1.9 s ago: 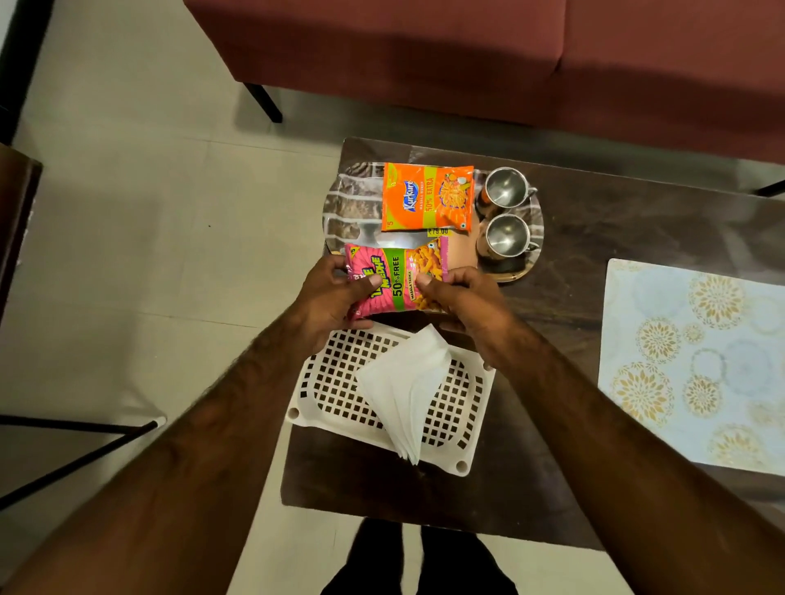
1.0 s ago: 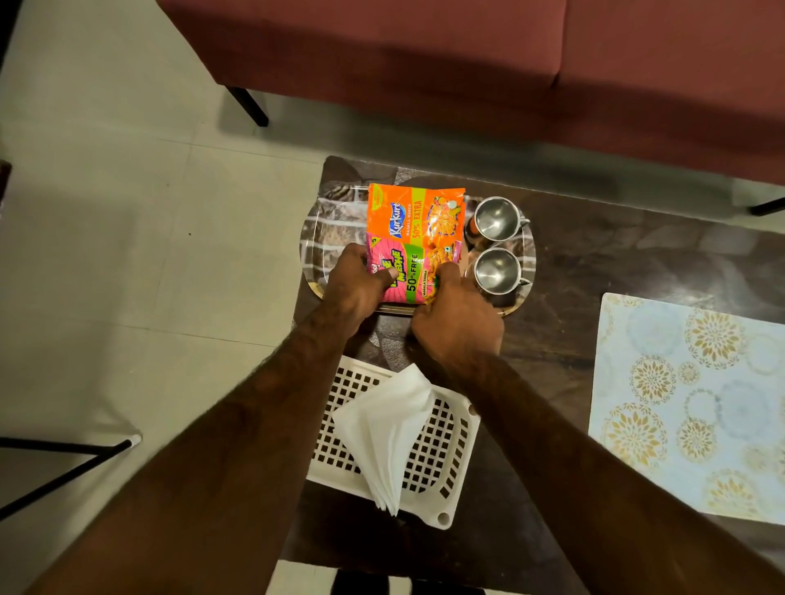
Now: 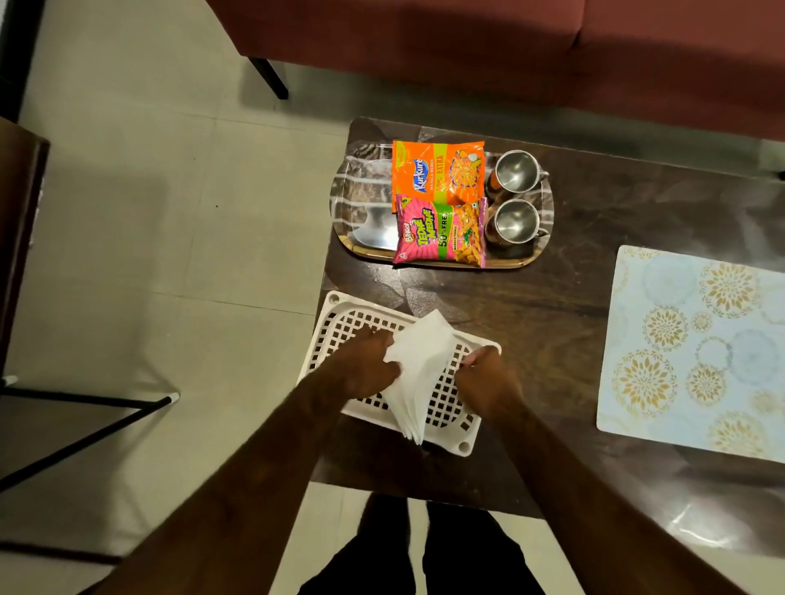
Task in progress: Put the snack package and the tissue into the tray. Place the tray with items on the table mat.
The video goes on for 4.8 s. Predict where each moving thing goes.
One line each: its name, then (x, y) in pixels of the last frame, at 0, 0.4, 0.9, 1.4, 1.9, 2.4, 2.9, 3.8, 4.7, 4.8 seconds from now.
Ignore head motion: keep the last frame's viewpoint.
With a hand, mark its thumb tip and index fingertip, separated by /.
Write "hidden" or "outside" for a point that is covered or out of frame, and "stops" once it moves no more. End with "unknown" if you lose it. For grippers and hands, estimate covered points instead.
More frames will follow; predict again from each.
folded white tissues: (418, 371) (416, 373) (419, 376) (402, 363) (379, 273) (362, 182) (368, 181) (367, 202) (361, 234) (363, 233)
patterned oval serving tray: (442, 205) (442, 205) (442, 205) (442, 205) (442, 205) (442, 205) (442, 205) (440, 208) (435, 236) (435, 237)
white plastic basket: (400, 373) (400, 373) (400, 373) (400, 373) (400, 373) (400, 373) (400, 373) (405, 375) (401, 392) (401, 392)
left hand: (400, 366)/(389, 341) (410, 362)/(400, 345) (413, 353)/(401, 335) (389, 338)/(399, 327) (360, 264)/(356, 254) (343, 185)/(339, 172) (350, 192)/(341, 171) (353, 222)/(333, 206) (348, 257)/(327, 242) (349, 258)/(329, 239)
right hand: (458, 375)/(465, 363) (402, 370)/(423, 364) (403, 371)/(411, 346) (396, 326)/(398, 318) (381, 277)/(390, 252) (373, 229)/(379, 194) (368, 234)/(375, 195) (433, 339)/(422, 316) (549, 273)/(543, 259) (560, 254)/(555, 239)

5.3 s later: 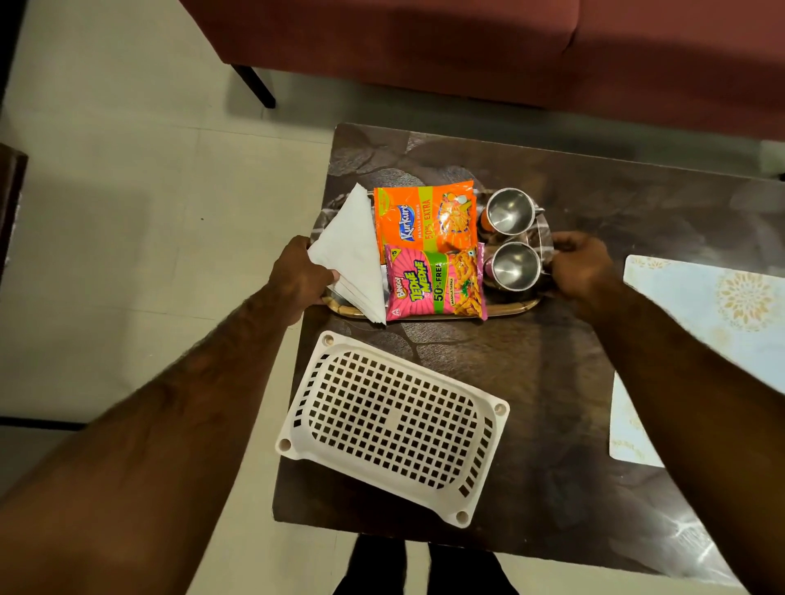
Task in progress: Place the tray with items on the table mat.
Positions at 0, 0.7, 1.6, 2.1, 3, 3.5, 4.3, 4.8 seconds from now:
pink snack packet: (435, 283) (436, 293) (436, 311) (436, 311) (446, 316) (545, 352) outside (783, 405)
folded white tissues: (352, 252) (352, 256) (361, 260) (363, 258) (365, 256) (430, 267) (659, 354) (665, 347)
patterned oval serving tray: (432, 255) (437, 261) (446, 273) (442, 279) (448, 281) (533, 304) (760, 379) (750, 366)
white plastic basket: (394, 422) (394, 422) (329, 447) (335, 438) stops
left hand: (338, 276)/(316, 251) (343, 318)/(328, 286) (353, 355)/(376, 339) (335, 270)/(312, 257) (346, 266)/(320, 245) (412, 281)/(380, 251) (663, 371)/(630, 347) (668, 361)/(644, 341)
right hand: (537, 260)/(532, 247) (542, 299)/(538, 273) (531, 340)/(535, 316) (541, 323)/(539, 309) (545, 312)/(567, 290) (680, 349)/(698, 321) outside outside

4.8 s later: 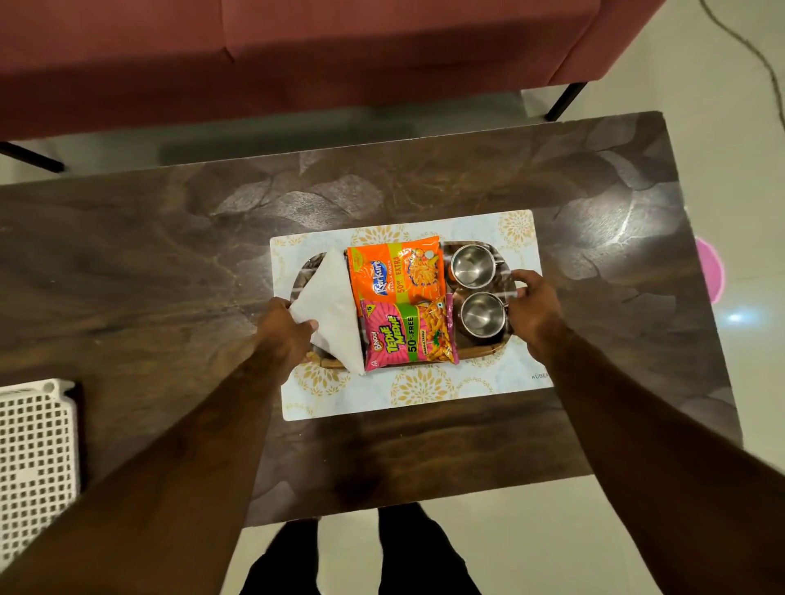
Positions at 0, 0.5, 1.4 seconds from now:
right hand: (513, 306)/(505, 282) (514, 302)/(506, 277) (505, 298)/(524, 270)

